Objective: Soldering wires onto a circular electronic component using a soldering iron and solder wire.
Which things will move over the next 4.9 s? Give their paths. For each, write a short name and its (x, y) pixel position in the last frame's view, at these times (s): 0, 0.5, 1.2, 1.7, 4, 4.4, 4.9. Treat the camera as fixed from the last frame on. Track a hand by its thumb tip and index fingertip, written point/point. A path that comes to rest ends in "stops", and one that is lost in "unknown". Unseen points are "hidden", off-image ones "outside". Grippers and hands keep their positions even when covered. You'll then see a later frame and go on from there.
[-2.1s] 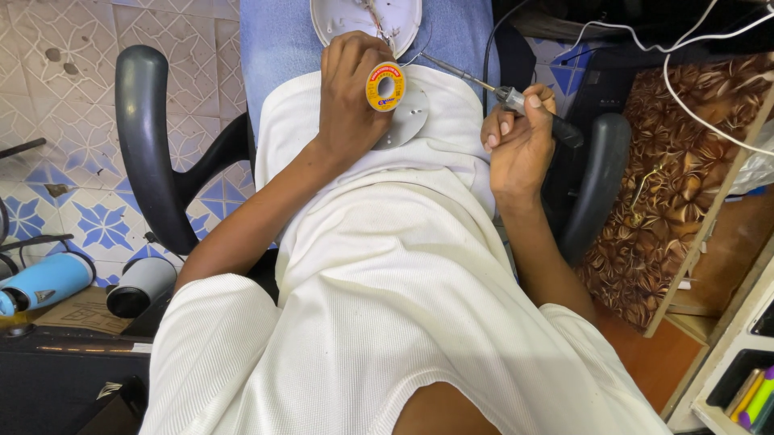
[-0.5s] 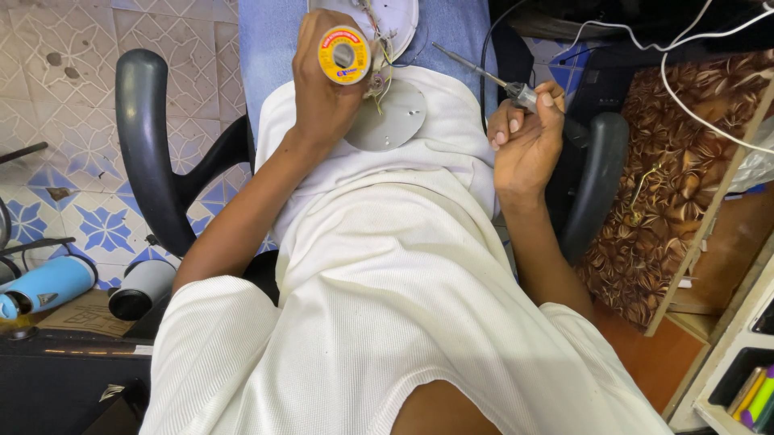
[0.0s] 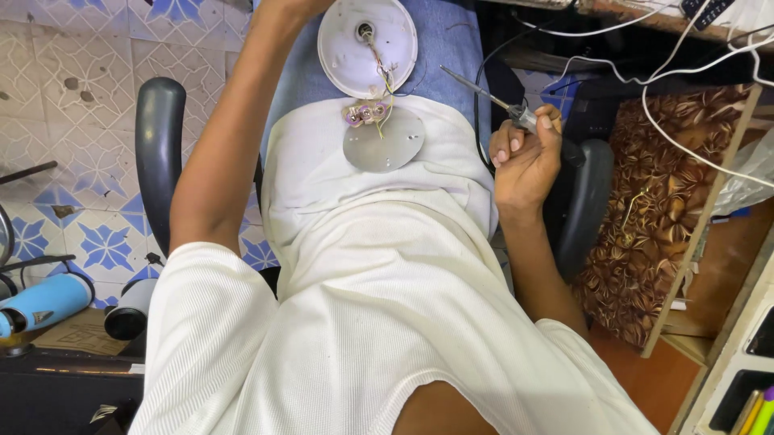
solder wire spool with yellow label: hidden hidden hidden hidden (347, 29) (361, 59) (366, 60)
soldering iron: (520, 115) (529, 112) (546, 105) (566, 69) (554, 51) (525, 92) (512, 88)
round white lamp housing with wires: (368, 46) (368, 46) (388, 47) (387, 50) (395, 36) stops
right hand: (546, 119)/(540, 111) (552, 115)/(544, 115) (571, 109)/(562, 106) (593, 77)/(582, 74) (582, 57)/(583, 38) (535, 98)/(551, 91) (530, 82)/(526, 86)

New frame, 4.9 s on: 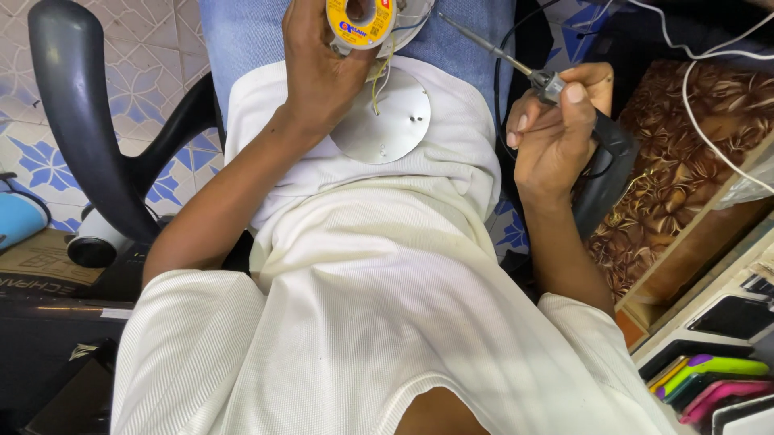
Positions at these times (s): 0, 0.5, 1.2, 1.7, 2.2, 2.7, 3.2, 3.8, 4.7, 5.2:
solder wire spool with yellow label: (360, 18) (359, 16) (360, 15) (363, 14) (368, 12) (372, 8) (376, 6) (377, 2) outside outside
soldering iron: (547, 85) (537, 82) (534, 81) (534, 82) (536, 82) (535, 82) (537, 82) (539, 81) (489, 123) (490, 120)
left hand: (374, 22)/(356, 13) (374, 17)/(357, 10) (372, 15)/(359, 2) (378, 18)/outside (381, 14)/outside (382, 10)/outside (386, 9)/outside (388, 4)/outside (395, 3)/outside (395, 3)/outside
right hand: (573, 86)/(564, 83) (565, 83)/(556, 80) (562, 84)/(553, 78) (560, 83)/(551, 80) (563, 85)/(554, 79) (561, 86)/(554, 80) (565, 87)/(555, 80) (564, 89)/(559, 80) (484, 142)/(494, 138) (484, 141)/(496, 134)

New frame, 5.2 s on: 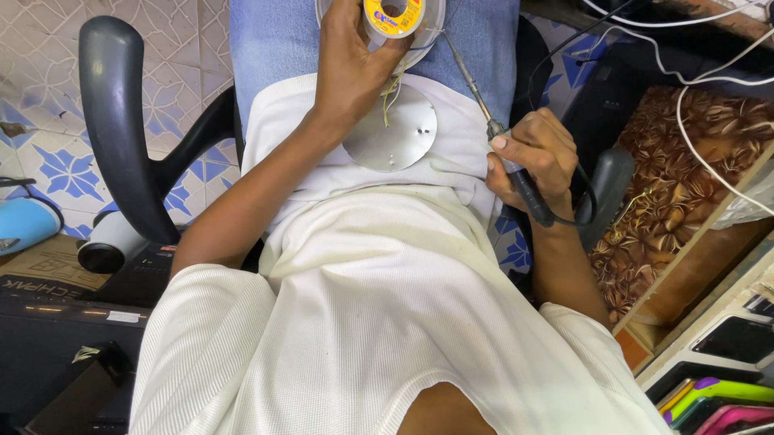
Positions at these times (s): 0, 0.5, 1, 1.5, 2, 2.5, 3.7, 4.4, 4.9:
solder wire spool with yellow label: (394, 12) (394, 12) (394, 12) (398, 11) (402, 8) (402, 5) (407, 1) stops
soldering iron: (496, 130) (493, 132) (494, 131) (498, 128) (498, 125) (499, 126) (500, 127) (502, 127) (554, 101)
left hand: (410, 25)/(399, 7) (408, 24)/(398, 8) (409, 29)/(397, 6) (413, 19)/(400, 4) (418, 23)/outside (416, 22)/outside (420, 25)/outside (423, 24)/outside (426, 25)/outside
right hand: (490, 150)/(501, 143) (488, 153)/(498, 144) (488, 151)/(499, 144) (491, 149)/(504, 141) (491, 146)/(503, 137) (494, 146)/(504, 138) (497, 148)/(504, 139) (496, 146)/(508, 139) (575, 115)/(573, 103)

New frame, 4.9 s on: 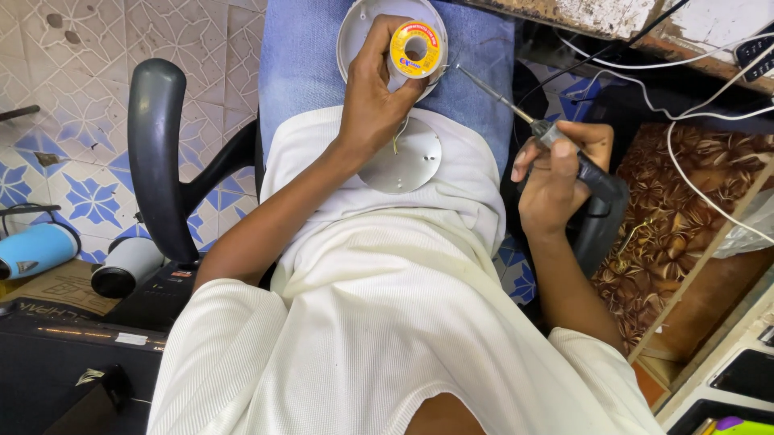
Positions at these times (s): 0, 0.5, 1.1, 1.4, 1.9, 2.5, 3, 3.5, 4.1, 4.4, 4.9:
solder wire spool with yellow label: (415, 50) (416, 50) (418, 51) (421, 54) (417, 51) (413, 47) (411, 45) (411, 45) (407, 77) (411, 82) (357, 54)
soldering iron: (544, 132) (539, 118) (538, 117) (538, 118) (537, 120) (550, 116) (556, 118) (557, 117) (566, 116) (574, 115) (541, 125)
left hand: (430, 68)/(423, 41) (432, 68)/(424, 42) (435, 69)/(425, 43) (437, 71)/(427, 43) (434, 67)/(423, 42) (425, 66)/(419, 39) (434, 59)/(419, 36) (433, 58)/(418, 34) (412, 99)/(407, 85) (406, 102)/(408, 80) (372, 74)/(386, 54)
right hand: (563, 142)/(562, 133) (565, 119)/(553, 117) (564, 119)/(552, 116) (564, 118)/(551, 115) (561, 119)/(549, 118) (577, 120)/(562, 115) (585, 122)/(569, 115) (584, 123)/(570, 116) (593, 121)/(579, 115) (599, 122)/(583, 113) (547, 134)/(565, 123)

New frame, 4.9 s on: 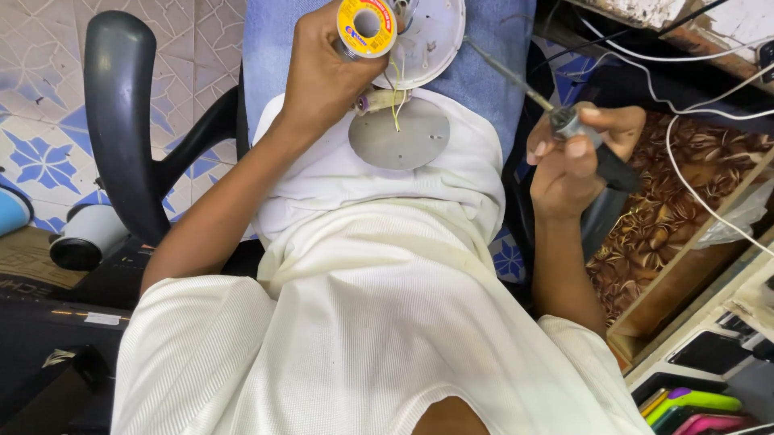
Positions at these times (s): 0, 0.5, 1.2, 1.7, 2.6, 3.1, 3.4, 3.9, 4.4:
solder wire spool with yellow label: (366, 25) (355, 26) (352, 24) (352, 24) (371, 42) (388, 48) (419, 59) (428, 58) (450, 132)
soldering iron: (566, 123) (481, 117) (475, 119) (475, 114) (503, 126) (542, 125) (569, 125) (615, 95) (552, 107)
left hand: (383, 50)/(401, 29) (386, 42)/(391, 34) (386, 42)/(388, 32) (390, 43)/(386, 36) (384, 69)/(399, 45) (394, 74)/(397, 43) (421, 74)/(438, 41) (465, 91)/(455, 57) (472, 168)/(459, 117)
right hand: (572, 135)/(591, 123) (476, 141)/(489, 129) (470, 138)/(479, 131) (473, 133)/(480, 128) (498, 150)/(514, 136) (542, 151)/(564, 139) (573, 132)/(593, 126) (652, 93)/(623, 93) (498, 162)/(548, 122)

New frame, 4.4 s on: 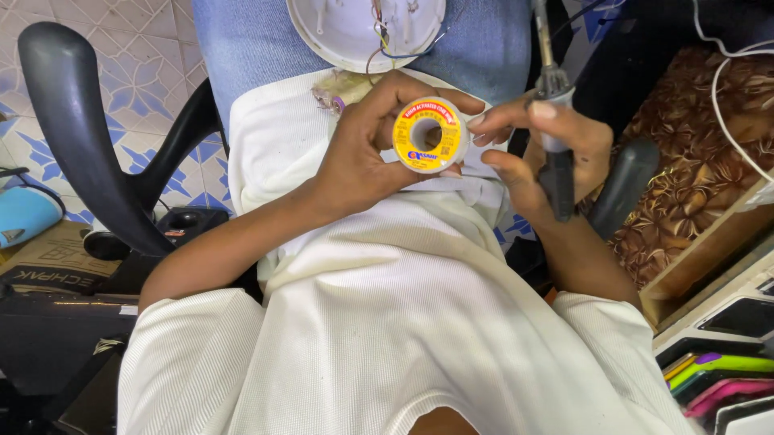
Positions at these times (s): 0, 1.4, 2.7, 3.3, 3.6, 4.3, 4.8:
solder wire spool with yellow label: (429, 135) outside (269, 40) (281, 44) (266, 33) (247, 43) (219, 61)
soldering iron: (554, 94) (508, 39) outside (471, 17) (373, 45) (510, 33) (490, 8)
round white lamp housing with wires: (366, 19) (369, 21) (374, 26) (374, 27) (354, 21) (343, 28) (336, 31)
left hand: (458, 176)/(439, 116) outside (318, 20)/(294, 26) (324, 21)/(301, 36) (295, 19)/(271, 35) (292, 30)/(273, 26) (281, 29)/(251, 25)
right hand: (491, 161)/(548, 116) (445, 92)/(488, 46) (491, 48)/outside (427, 63)/(448, 30) (351, 82)/(344, 59) (439, 50)/(477, 34) (427, 41)/outside

